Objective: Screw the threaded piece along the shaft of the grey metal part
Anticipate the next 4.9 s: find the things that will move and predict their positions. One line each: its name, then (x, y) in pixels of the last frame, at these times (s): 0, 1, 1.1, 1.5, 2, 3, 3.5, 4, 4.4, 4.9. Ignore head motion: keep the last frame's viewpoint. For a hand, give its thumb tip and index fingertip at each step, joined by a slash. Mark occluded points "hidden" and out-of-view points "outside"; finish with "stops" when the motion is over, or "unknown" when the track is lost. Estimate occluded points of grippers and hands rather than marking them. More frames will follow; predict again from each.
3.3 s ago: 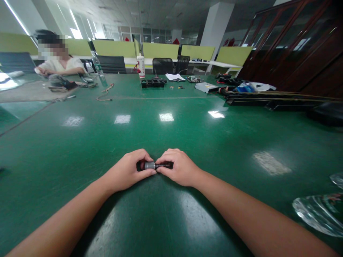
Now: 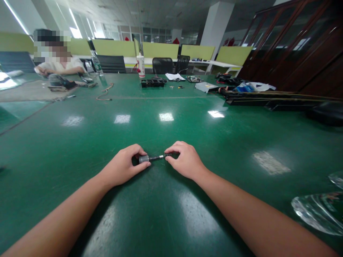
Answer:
grey metal cylindrical part with shaft: (144, 159) (148, 165) (148, 165) (148, 165) (148, 165) (147, 163) (146, 161) stops
small black threaded piece: (171, 155) (165, 163) (165, 163) (164, 164) (166, 164) (168, 162) (169, 160) (170, 156) stops
left hand: (150, 163)/(145, 159) (153, 172)/(149, 165) (153, 171)/(149, 165) (152, 171)/(149, 165) (152, 170)/(149, 164) (152, 168)/(148, 163) (151, 166)/(146, 162) stops
right hand: (168, 157)/(164, 155) (158, 168)/(155, 165) (157, 168)/(154, 165) (157, 169)/(154, 166) (158, 169)/(155, 166) (161, 165)/(158, 163) (162, 163)/(160, 161) (166, 158)/(164, 157) (167, 157)/(164, 156) (163, 158)/(161, 155)

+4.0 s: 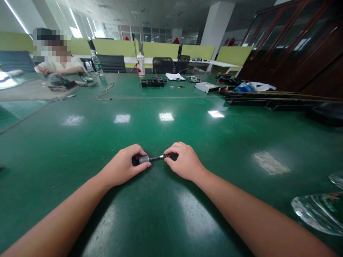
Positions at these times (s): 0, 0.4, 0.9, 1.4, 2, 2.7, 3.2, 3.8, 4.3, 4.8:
grey metal cylindrical part with shaft: (144, 159) (144, 159) (144, 161) (148, 166) (148, 164) stops
small black threaded piece: (170, 156) (171, 155) (169, 154) (164, 163) (165, 164) (166, 164) (166, 164) (168, 163) stops
left hand: (150, 164)/(146, 160) (150, 163)/(145, 159) (150, 166)/(145, 161) (154, 172)/(149, 166) (153, 169)/(149, 165) (154, 169)/(149, 165) (153, 169)/(149, 165) stops
right hand: (166, 158)/(164, 156) (168, 157)/(164, 156) (163, 158)/(161, 155) (157, 168)/(153, 164) (158, 168)/(154, 166) (161, 168)/(157, 166) (159, 168)/(157, 166) (161, 167)/(159, 166) (161, 166)/(159, 165) (163, 164)/(161, 163)

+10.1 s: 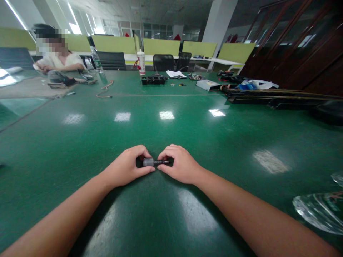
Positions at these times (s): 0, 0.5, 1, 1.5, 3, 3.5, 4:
small black threaded piece: (167, 162) (168, 161) (169, 160) (171, 156) (164, 164) stops
right hand: (160, 166)/(159, 163) (160, 165)/(160, 163) (163, 163)/(162, 161) (166, 159)/(166, 158) (158, 169)/(155, 165) (158, 169)/(156, 166) (159, 169)/(158, 166)

